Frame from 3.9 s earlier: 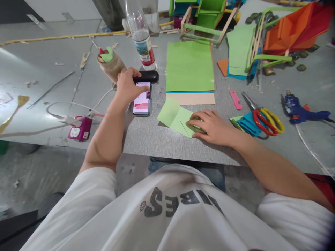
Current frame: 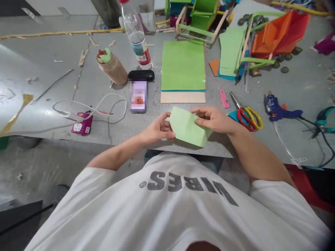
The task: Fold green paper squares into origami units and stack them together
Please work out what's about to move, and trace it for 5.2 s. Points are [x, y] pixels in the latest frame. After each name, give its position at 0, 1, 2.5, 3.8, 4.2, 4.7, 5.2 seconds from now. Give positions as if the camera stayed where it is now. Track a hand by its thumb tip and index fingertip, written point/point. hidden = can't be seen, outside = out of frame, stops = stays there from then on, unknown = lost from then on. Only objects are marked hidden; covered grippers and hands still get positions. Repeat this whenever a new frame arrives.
light green folded paper: [188, 126] [185, 119] [187, 116] [188, 119] [187, 118] stops
right hand: [191, 124]/[187, 116] [179, 131]/[176, 133] [179, 133]/[174, 135] stops

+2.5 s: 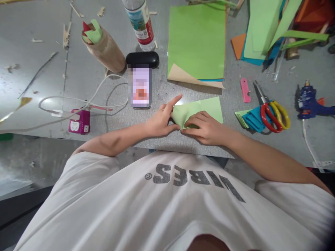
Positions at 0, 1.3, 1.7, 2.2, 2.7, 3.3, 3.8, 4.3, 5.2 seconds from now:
left hand: [181, 130]/[180, 96] [180, 134]/[186, 103] [178, 129]/[185, 101] [134, 79]/[136, 77] [136, 83]/[140, 76] [142, 84]/[143, 76] [142, 84]/[145, 76] [140, 85]/[143, 76] [169, 125]/[179, 99]

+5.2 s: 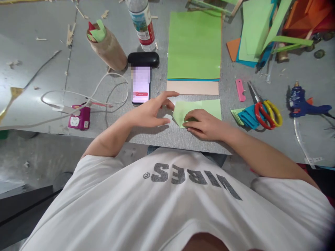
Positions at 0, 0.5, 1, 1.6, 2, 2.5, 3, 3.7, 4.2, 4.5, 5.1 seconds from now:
light green folded paper: [196, 109] [199, 110] [194, 124] [193, 130] [193, 129] [194, 127] [193, 130] stops
left hand: [169, 122]/[178, 96] [183, 131]/[190, 108] [182, 130]/[180, 127] [177, 134]/[176, 130] [179, 133]/[180, 128] [182, 135]/[183, 132] [182, 133]/[179, 131] [181, 131]/[179, 129] [181, 129]/[186, 125] [181, 130]/[186, 127] [182, 131]/[183, 126]
right hand: [188, 129]/[182, 127] [190, 129]/[184, 127] [190, 126]/[190, 123] [191, 128]/[188, 118] [194, 127]/[188, 111] [197, 117]/[192, 123] [188, 123]/[192, 125] [189, 119]/[190, 124] [190, 120]/[191, 123] [191, 120]/[189, 122] [194, 119]/[187, 121]

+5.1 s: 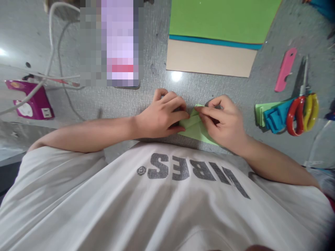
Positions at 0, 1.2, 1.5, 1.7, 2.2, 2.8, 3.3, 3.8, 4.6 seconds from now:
light green folded paper: [196, 126] [197, 125] [199, 120] [200, 119] [200, 124] [202, 122] [204, 119] [213, 135] [253, 126]
left hand: [183, 125]/[185, 119] [183, 124]/[177, 125] [183, 134]/[179, 127] [182, 136]/[180, 132] [180, 137]/[178, 132] [176, 139]/[180, 127] [182, 135]/[178, 114] [187, 126]/[184, 118] [206, 147]/[195, 119]
right hand: [202, 112]/[192, 113] [199, 115]/[190, 112] [190, 122]/[192, 111] [185, 122]/[192, 111] [196, 100]/[202, 92] [190, 114]/[189, 101] [198, 106]/[196, 94] [192, 124]/[201, 114] [231, 148]/[223, 138]

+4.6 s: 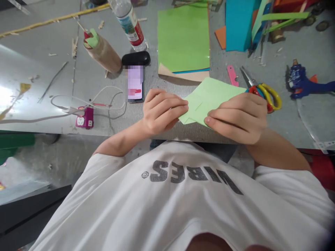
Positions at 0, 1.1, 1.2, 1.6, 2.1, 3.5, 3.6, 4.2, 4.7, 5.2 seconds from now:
light green folded paper: [209, 101] [196, 107] [196, 107] [194, 108] [195, 107] [194, 99] [195, 98] [194, 101] [197, 103] [196, 104]
left hand: [180, 115]/[178, 109] [184, 110]/[178, 115] [184, 110]/[178, 115] [179, 110]/[177, 116] [184, 111]/[180, 114] [183, 96]/[178, 96] [183, 96]/[178, 95] [189, 106]/[183, 106] [184, 113]/[187, 110] [190, 110]/[188, 110]
right hand: [204, 121]/[203, 120] [196, 117]/[199, 118] [197, 117]/[200, 119] [193, 117]/[198, 118] [195, 115]/[198, 117] [196, 96]/[204, 97] [196, 95]/[206, 96] [193, 107]/[195, 102] [196, 110]/[193, 106] [191, 108]/[199, 110]

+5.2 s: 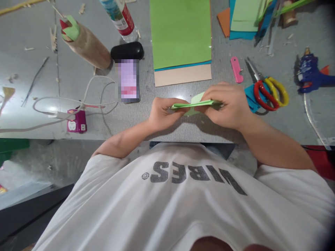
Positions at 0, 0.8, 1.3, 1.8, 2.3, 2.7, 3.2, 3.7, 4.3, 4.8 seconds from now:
light green folded paper: [197, 104] [206, 94] [215, 88] [187, 99] [196, 109] [182, 116] [184, 118] [185, 119] [190, 108] [187, 110]
left hand: [192, 111]/[189, 110] [171, 103]/[172, 98] [168, 106]/[164, 90] [155, 93]/[165, 95] [140, 96]/[151, 94] [173, 131]/[174, 128] [177, 126]/[180, 116] [180, 128]/[180, 117] [183, 132]/[182, 123] [137, 72]/[127, 60]
right hand: [191, 108]/[200, 109] [209, 110]/[211, 99] [219, 100]/[218, 92] [200, 94]/[208, 99] [184, 104]/[197, 99] [186, 106]/[188, 101] [185, 111]/[186, 104] [185, 112]/[189, 110] [194, 117]/[208, 95] [190, 117]/[198, 103]

